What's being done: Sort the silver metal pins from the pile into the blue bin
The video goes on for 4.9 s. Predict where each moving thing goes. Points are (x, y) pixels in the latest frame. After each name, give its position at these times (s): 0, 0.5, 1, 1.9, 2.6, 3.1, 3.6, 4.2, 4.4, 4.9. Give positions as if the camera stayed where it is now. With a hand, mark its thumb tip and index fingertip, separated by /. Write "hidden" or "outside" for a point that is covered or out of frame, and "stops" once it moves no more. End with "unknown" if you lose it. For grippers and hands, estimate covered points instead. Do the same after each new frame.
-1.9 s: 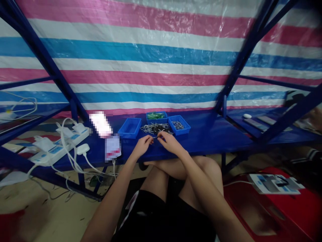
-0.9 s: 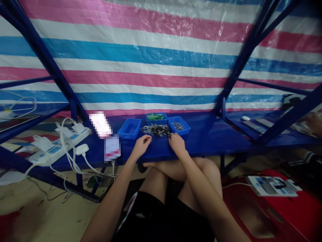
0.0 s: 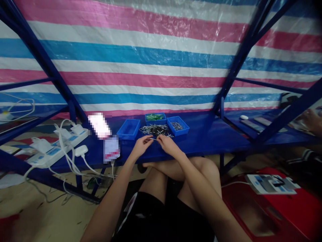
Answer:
silver metal pin: (154, 140) (154, 142) (153, 141) (152, 142) (174, 124) hidden hidden hidden hidden hidden
silver metal pin: hidden hidden hidden hidden hidden hidden hidden hidden (165, 133) (153, 139)
left hand: (153, 141)/(154, 137) (153, 142)/(153, 140) (153, 142)/(153, 141) (153, 142)/(153, 140) (122, 137)/(120, 129) (98, 132)/(85, 129) unknown
right hand: (159, 140)/(158, 141) (154, 143)/(154, 144) (155, 142)/(154, 143) (153, 144)/(153, 143) (176, 127)/(175, 127) (169, 131)/(167, 128) (166, 135)/(164, 133) (163, 135)/(163, 136) (165, 134)/(165, 134) (155, 139)/(153, 141)

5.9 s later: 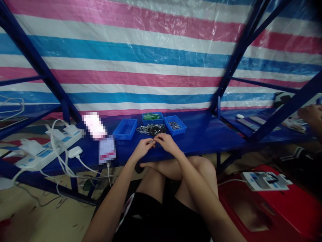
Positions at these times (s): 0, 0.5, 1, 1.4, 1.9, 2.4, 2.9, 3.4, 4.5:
left hand: (155, 142)/(156, 144) (151, 138)/(153, 137) (154, 141)/(155, 140) (154, 141)/(155, 140) (152, 139)/(153, 138) (153, 140)/(153, 139) (154, 141)/(154, 140) (152, 139)/(153, 139) (147, 139)/(149, 137)
right hand: (155, 138)/(154, 140) (154, 139)/(154, 142) (155, 138)/(154, 140) (155, 137)/(154, 135) (155, 140)/(154, 141) (155, 139)/(153, 139) (156, 139)/(154, 135) (158, 139)/(157, 141) (168, 138)/(166, 135)

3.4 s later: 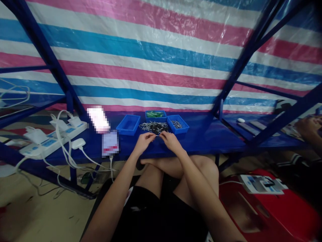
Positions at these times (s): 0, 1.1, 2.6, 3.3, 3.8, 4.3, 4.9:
right hand: (161, 136)/(160, 138) (171, 136)/(168, 133) (158, 136)/(158, 134) (165, 136)/(162, 135) (160, 138)/(157, 137) (160, 135)/(157, 134) (157, 137)/(155, 138)

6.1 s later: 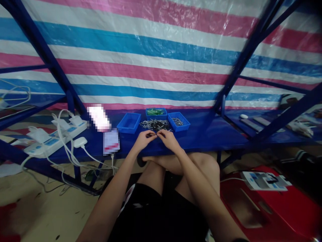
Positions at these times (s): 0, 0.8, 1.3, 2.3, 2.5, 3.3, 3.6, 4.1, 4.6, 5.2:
left hand: (157, 136)/(156, 135) (155, 134)/(156, 135) (150, 130)/(150, 127) (154, 133)/(154, 134) (155, 135)/(155, 136) stops
right hand: (158, 135)/(155, 136) (159, 136)/(157, 133) (162, 132)/(161, 131) (161, 137)/(160, 132) (162, 133)/(160, 129) (158, 136)/(157, 137) (159, 134)/(158, 134) (159, 136)/(158, 137) (160, 135)/(158, 133) (158, 135)/(157, 133)

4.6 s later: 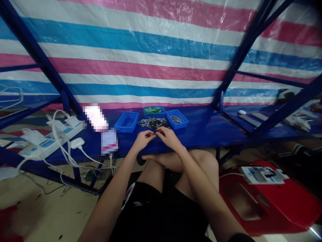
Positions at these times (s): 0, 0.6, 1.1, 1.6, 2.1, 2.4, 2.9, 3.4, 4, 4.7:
left hand: (156, 136)/(155, 135) (155, 134)/(155, 133) (154, 133)/(153, 133) (154, 134)/(156, 134) (152, 132)/(153, 132) (149, 131)/(150, 129) (147, 127)/(146, 128) (146, 126)/(146, 127) (155, 134)/(157, 134) (155, 134)/(156, 133)
right hand: (158, 133)/(156, 131) (157, 133)/(155, 131) (155, 135)/(154, 136) (158, 133)/(157, 133) (157, 134)/(156, 134) (165, 126)/(169, 117) (157, 139)/(155, 134) (157, 139)/(155, 135) (161, 133)/(160, 133) (158, 133)/(157, 135)

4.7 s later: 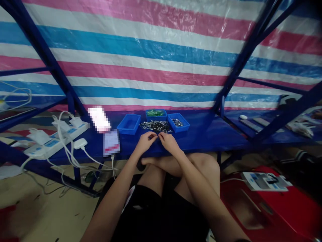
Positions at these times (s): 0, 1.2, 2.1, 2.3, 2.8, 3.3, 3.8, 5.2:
left hand: (158, 137)/(158, 137) (158, 137)/(157, 137) (157, 137)/(157, 137) (158, 138)/(158, 137) (156, 135)/(157, 139) (151, 134)/(152, 133) (147, 130)/(146, 129) (155, 138)/(156, 137)
right hand: (160, 137)/(159, 139) (161, 136)/(158, 136) (160, 138)/(158, 137) (160, 136)/(158, 132) (162, 137)/(160, 136) (165, 133)/(167, 124) (161, 142)/(159, 138) (161, 138)/(160, 139)

